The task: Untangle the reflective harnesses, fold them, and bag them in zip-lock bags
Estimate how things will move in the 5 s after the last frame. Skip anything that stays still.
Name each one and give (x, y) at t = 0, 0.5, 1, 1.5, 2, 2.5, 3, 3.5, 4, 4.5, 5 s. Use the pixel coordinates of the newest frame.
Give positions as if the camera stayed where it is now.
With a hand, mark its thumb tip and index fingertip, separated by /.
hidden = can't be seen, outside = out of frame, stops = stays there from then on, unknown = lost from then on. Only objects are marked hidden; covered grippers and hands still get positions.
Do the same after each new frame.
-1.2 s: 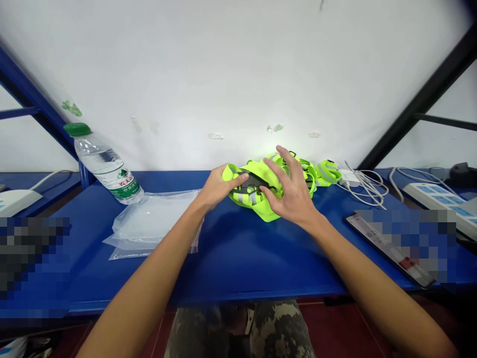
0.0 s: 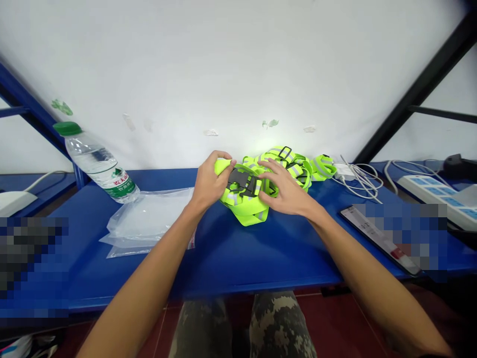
neon yellow reflective harness: (244, 194) (207, 167) (208, 182) (198, 178) stops
neon yellow reflective harness: (282, 167) (282, 167) (272, 174) (290, 155) (261, 167) (250, 166) (266, 178) (268, 183) (276, 176) (246, 157) (258, 188)
left hand: (236, 162)/(231, 161) (145, 133)/(146, 140) (196, 149)/(191, 152) (266, 196)/(262, 180) (228, 145)/(231, 141) (191, 133)/(189, 134) (259, 177)/(258, 158) (270, 191)/(272, 182) (259, 189)/(265, 162) (136, 101)/(155, 107) (196, 137)/(189, 128)
right hand: (259, 196)/(255, 184) (276, 177)/(280, 180) (286, 161)/(284, 157) (339, 97)/(336, 95) (263, 188)/(259, 169) (284, 170)/(284, 151) (288, 156)/(275, 157) (283, 160)/(272, 158) (323, 142)/(315, 147) (378, 101)/(355, 106) unknown

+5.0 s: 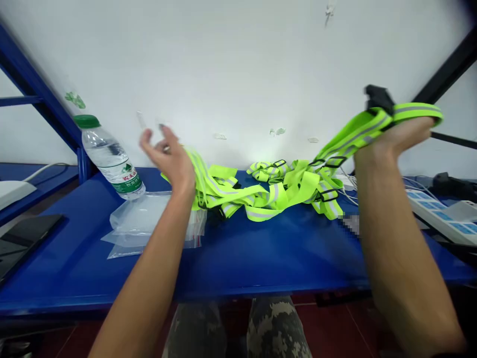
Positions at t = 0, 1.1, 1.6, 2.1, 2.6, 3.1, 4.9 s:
neon yellow reflective harness: (279, 189) (257, 238) stops
neon yellow reflective harness: (270, 171) (266, 172) (272, 173) (271, 176) (261, 180) (263, 185) (280, 156)
left hand: (213, 139)/(206, 130) (235, 195)/(254, 175) (265, 182)/(265, 158) (266, 178)/(255, 161) (249, 170)/(246, 164) (257, 177)/(254, 171) (230, 146)/(229, 149)

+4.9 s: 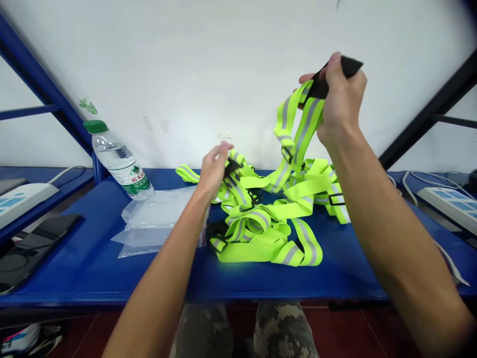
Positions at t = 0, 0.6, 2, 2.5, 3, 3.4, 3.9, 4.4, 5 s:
neon yellow reflective harness: (287, 154) (320, 151) (275, 151) (280, 146) (276, 139) (284, 147) (273, 163) (259, 167) (263, 158)
left hand: (234, 145)/(233, 148) (272, 186)/(268, 168) (240, 130)/(242, 113) (213, 113)/(208, 108) (226, 143)/(224, 141) (267, 174)/(257, 159) (240, 143)/(239, 123) (248, 148)/(242, 131) (258, 126)/(247, 114)
right hand: (330, 60)/(316, 78) (424, 39)/(430, 20) (297, 118)/(302, 105) (325, 102)/(333, 94) (325, 84)/(326, 94) (297, 90)/(289, 98) (304, 123)/(309, 125) (283, 158)/(275, 155) (277, 160)/(282, 136)

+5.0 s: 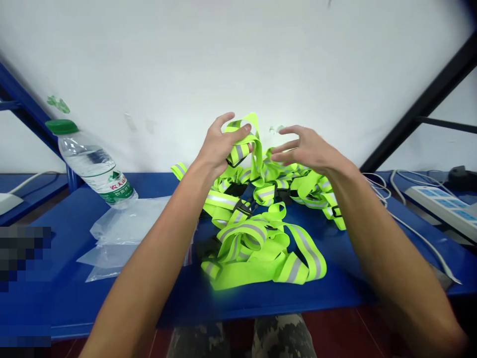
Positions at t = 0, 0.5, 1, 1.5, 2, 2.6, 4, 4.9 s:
neon yellow reflective harness: (257, 161) (259, 149) (263, 159) (255, 165) (249, 160) (241, 154) (307, 163) (276, 87)
left hand: (251, 128)/(239, 114) (221, 111)/(203, 98) (193, 118)/(187, 128) (213, 132)/(204, 126) (279, 151)/(268, 124) (239, 92)/(226, 72) (258, 166)/(267, 165) outside
right hand: (271, 163)/(276, 138) (282, 137)/(279, 132) (285, 142)/(284, 141) (272, 180)/(264, 165) unknown

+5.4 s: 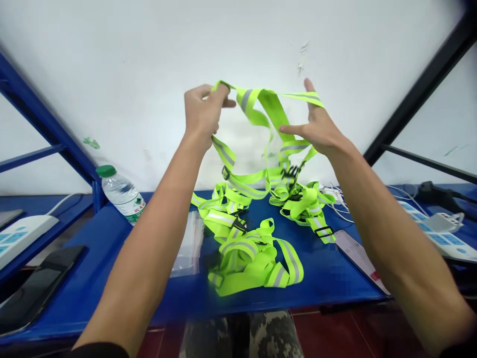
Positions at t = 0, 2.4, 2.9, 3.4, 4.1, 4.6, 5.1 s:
neon yellow reflective harness: (265, 139) (269, 134) (289, 132) (276, 177) (270, 171) (260, 175) (253, 137)
left hand: (231, 93)/(227, 103) (225, 99)/(222, 81) (215, 131)/(208, 131) (229, 180)/(223, 162) (253, 173)/(255, 159) (259, 163)/(270, 153) (246, 100)/(240, 102)

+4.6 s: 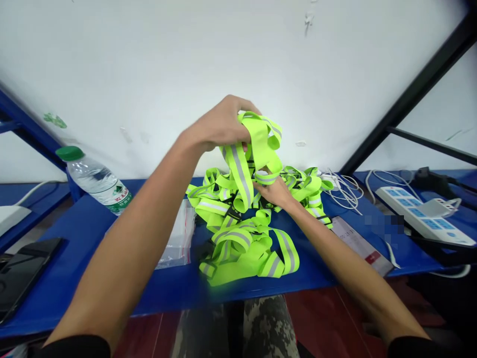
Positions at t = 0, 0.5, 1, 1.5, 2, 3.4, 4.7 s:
neon yellow reflective harness: (255, 159) (247, 112) (247, 135) (228, 128) (257, 153) (257, 154) (250, 193)
left hand: (254, 143)/(266, 131) (237, 54)/(229, 61) (275, 35)/(265, 10) unknown
right hand: (255, 185)/(254, 180) (344, 118)/(348, 111) (241, 185)/(236, 182) (269, 196)/(270, 194) (334, 101)/(323, 106) (313, 131)/(323, 126) (271, 198)/(270, 184)

